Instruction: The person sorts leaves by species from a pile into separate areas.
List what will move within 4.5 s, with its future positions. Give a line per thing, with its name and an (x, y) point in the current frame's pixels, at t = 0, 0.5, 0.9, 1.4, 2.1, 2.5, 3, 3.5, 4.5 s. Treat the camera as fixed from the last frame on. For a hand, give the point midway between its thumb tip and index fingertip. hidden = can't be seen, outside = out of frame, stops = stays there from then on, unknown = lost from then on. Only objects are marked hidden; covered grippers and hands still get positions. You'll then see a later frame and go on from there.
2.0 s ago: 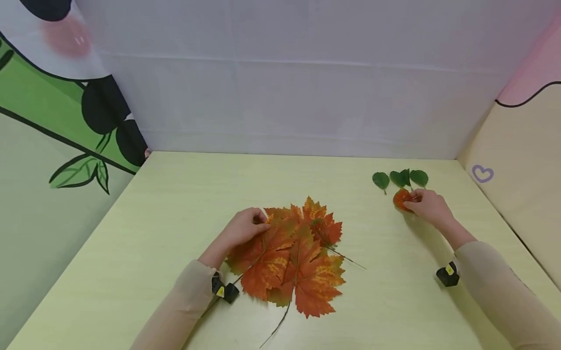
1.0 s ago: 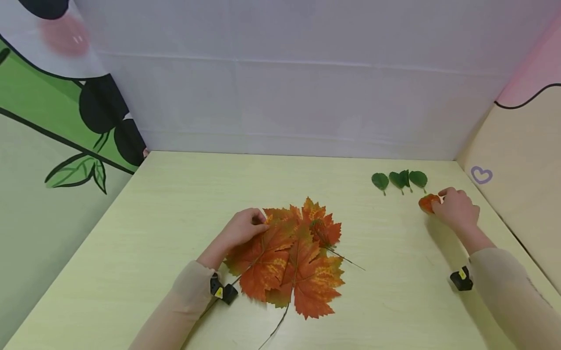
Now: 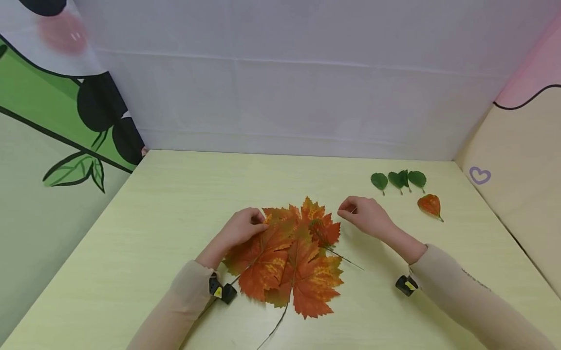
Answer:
small orange leaf with green edge: (320, 230) (320, 230) (323, 230) (330, 226) (351, 220) (371, 215) (400, 211) (415, 210) hidden
right hand: (331, 213) (315, 231) (318, 231) (327, 227) (345, 220) (367, 215) (394, 211) (410, 209) unknown

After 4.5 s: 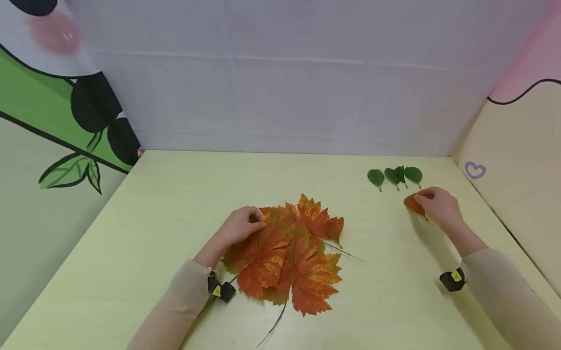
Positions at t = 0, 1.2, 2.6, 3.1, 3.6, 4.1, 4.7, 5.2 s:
small orange oval leaf: (334, 227) (336, 228) (375, 211) (393, 207) (402, 207) stops
large orange maple leaf: (259, 254) (259, 254) (259, 254) (259, 254) (259, 254) (257, 253) (250, 240) (237, 231)
left hand: (256, 224) (256, 223) (256, 223) (256, 223) (256, 224) (255, 223) (245, 209) (233, 199)

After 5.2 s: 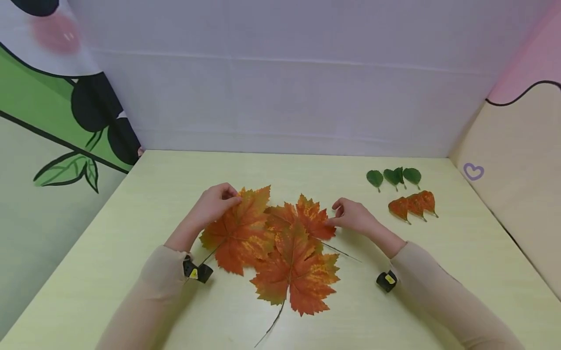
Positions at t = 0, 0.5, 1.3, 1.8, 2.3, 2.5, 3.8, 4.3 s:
large orange maple leaf: (237, 230) (224, 216) (209, 195) (197, 189) (193, 186) stops
left hand: (232, 199) (218, 186) (196, 169) (181, 166) (174, 166) (173, 167) (216, 192) (246, 220)

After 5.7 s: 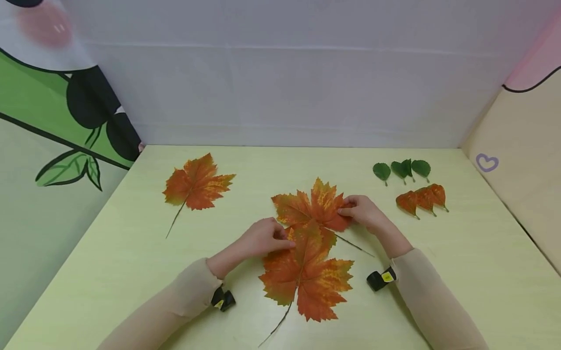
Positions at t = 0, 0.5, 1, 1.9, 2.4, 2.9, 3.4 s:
large orange maple leaf: (306, 272) (299, 258) (279, 223) (264, 193) (262, 190) stops
large orange maple leaf: (314, 209) (317, 206) (323, 208) (330, 198) (335, 190) (336, 181) (342, 173)
left hand: (282, 246) (277, 229) (258, 204) (241, 176) (239, 173) stops
right hand: (330, 210) (330, 210) (334, 207) (347, 196) (351, 190) (350, 180) (357, 172)

